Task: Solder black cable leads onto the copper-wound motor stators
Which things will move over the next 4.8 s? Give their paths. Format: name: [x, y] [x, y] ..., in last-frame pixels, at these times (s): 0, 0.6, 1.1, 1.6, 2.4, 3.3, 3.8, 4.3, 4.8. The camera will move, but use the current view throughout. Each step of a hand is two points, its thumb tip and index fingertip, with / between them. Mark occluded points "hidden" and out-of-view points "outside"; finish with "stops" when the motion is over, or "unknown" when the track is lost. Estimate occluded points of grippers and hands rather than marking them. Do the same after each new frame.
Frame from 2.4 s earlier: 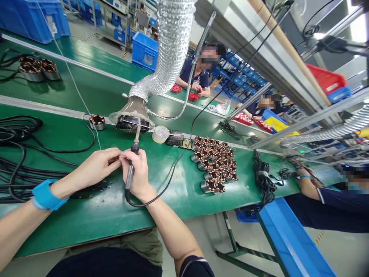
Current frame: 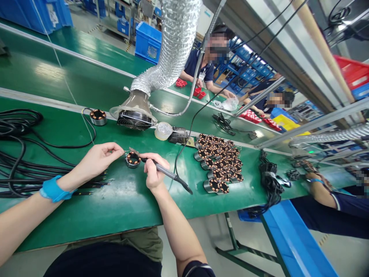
soldering iron: [158, 167] [149, 167] [131, 160] [149, 163] [158, 167] [158, 168] [158, 169] [141, 163] [134, 161]
copper-wound motor stator: [133, 160] [132, 159] [133, 161] [134, 162] [132, 161] [132, 161] [132, 161] [129, 161] [124, 159]
right hand: [148, 159]/[139, 157] [138, 156]/[132, 150] [131, 161]/[122, 146] [141, 156]/[137, 149] [147, 160]/[138, 161] [147, 160]/[138, 161] [147, 159]/[139, 159] [133, 156]/[129, 145] [130, 156]/[123, 144]

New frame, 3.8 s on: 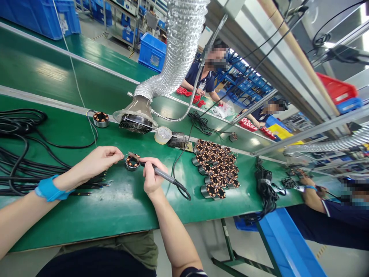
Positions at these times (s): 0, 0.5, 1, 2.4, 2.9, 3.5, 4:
soldering iron: [157, 171] [141, 164] [135, 163] [144, 165] [155, 184] [157, 181] [159, 180]
right hand: [148, 161]/[139, 161] [133, 158]/[131, 147] [131, 158]/[125, 146] [133, 161]/[136, 146] [148, 169]/[135, 173] [150, 166]/[136, 170] [153, 165]/[140, 167]

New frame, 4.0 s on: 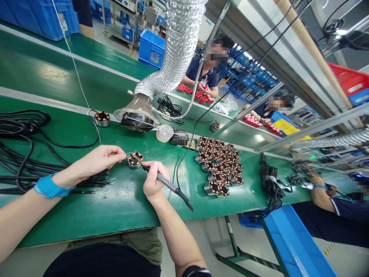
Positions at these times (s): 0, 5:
soldering iron: [161, 178] [163, 165]
black cable lead: [121, 158] [114, 161]
left hand: [128, 155]/[123, 161] [129, 144]/[127, 152]
right hand: [155, 163]/[142, 166] [159, 153]/[160, 143]

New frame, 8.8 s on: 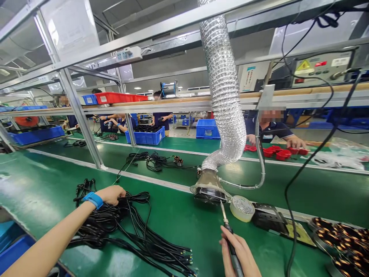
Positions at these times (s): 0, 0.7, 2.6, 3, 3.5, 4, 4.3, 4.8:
soldering iron: [231, 245] [233, 258] outside [234, 266] [229, 255] [231, 259] stops
copper-wound motor stator: hidden hidden outside [223, 258] [218, 248] stops
right hand: [223, 243]/[221, 229] [225, 244]/[220, 229] outside [229, 272]/[219, 253] [214, 260]/[217, 237] [221, 260]/[215, 239] [223, 261]/[217, 240] [220, 259]/[217, 239]

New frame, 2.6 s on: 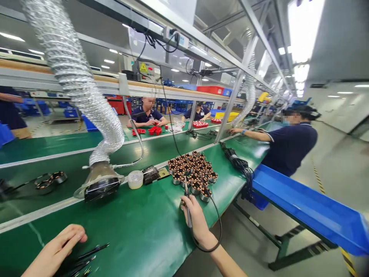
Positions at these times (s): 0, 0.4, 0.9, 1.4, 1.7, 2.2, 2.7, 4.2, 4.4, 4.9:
soldering iron: [188, 208] [126, 221] [124, 216] [124, 218] [125, 217] [125, 216] [125, 217] [125, 217] [125, 217] [118, 222]
copper-wound motor stator: [185, 203] [118, 223] [114, 220] [113, 222] [113, 222] [113, 221] [114, 221] [113, 220] [112, 221] [109, 222]
black cable lead: hidden hidden hidden hidden hidden hidden hidden [85, 253] [82, 258] [85, 230]
right hand: [185, 205]/[179, 198] [124, 228]/[113, 223] [113, 233]/[111, 213] [118, 226]/[109, 216] [119, 226]/[111, 215] [117, 227]/[111, 214] [115, 229]/[112, 215] [115, 225]/[111, 214] [114, 227]/[111, 214] [110, 232]/[103, 217]

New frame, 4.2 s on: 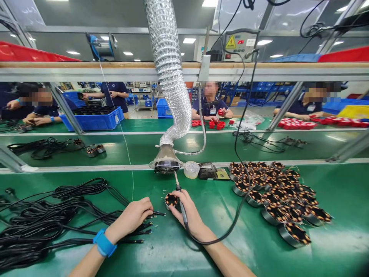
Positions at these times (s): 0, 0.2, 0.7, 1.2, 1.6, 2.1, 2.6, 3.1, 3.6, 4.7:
soldering iron: [182, 205] [181, 205] [176, 206] [174, 202] [172, 202] [167, 202] [171, 204] [170, 203] [170, 203] [189, 203]
black cable lead: [151, 213] [150, 216] [154, 197] [157, 197] [154, 193] [152, 199] [154, 198] [155, 198] [155, 196] [155, 192]
left hand: [153, 211]/[152, 217] [151, 211]/[150, 217] [159, 200]/[158, 201] [159, 203]/[158, 201] [159, 196]/[158, 196] [157, 202]/[161, 184] [159, 200]/[162, 197] [160, 199]/[160, 204] [161, 193]/[159, 201] [161, 188]/[158, 195]
right hand: [172, 206]/[171, 196] [172, 207]/[171, 195] [169, 210]/[167, 195] [162, 201]/[163, 191] [162, 202]/[163, 192] [160, 202]/[156, 193] [166, 199]/[159, 193] [167, 200]/[159, 194] [166, 199]/[159, 192] [175, 193]/[168, 195]

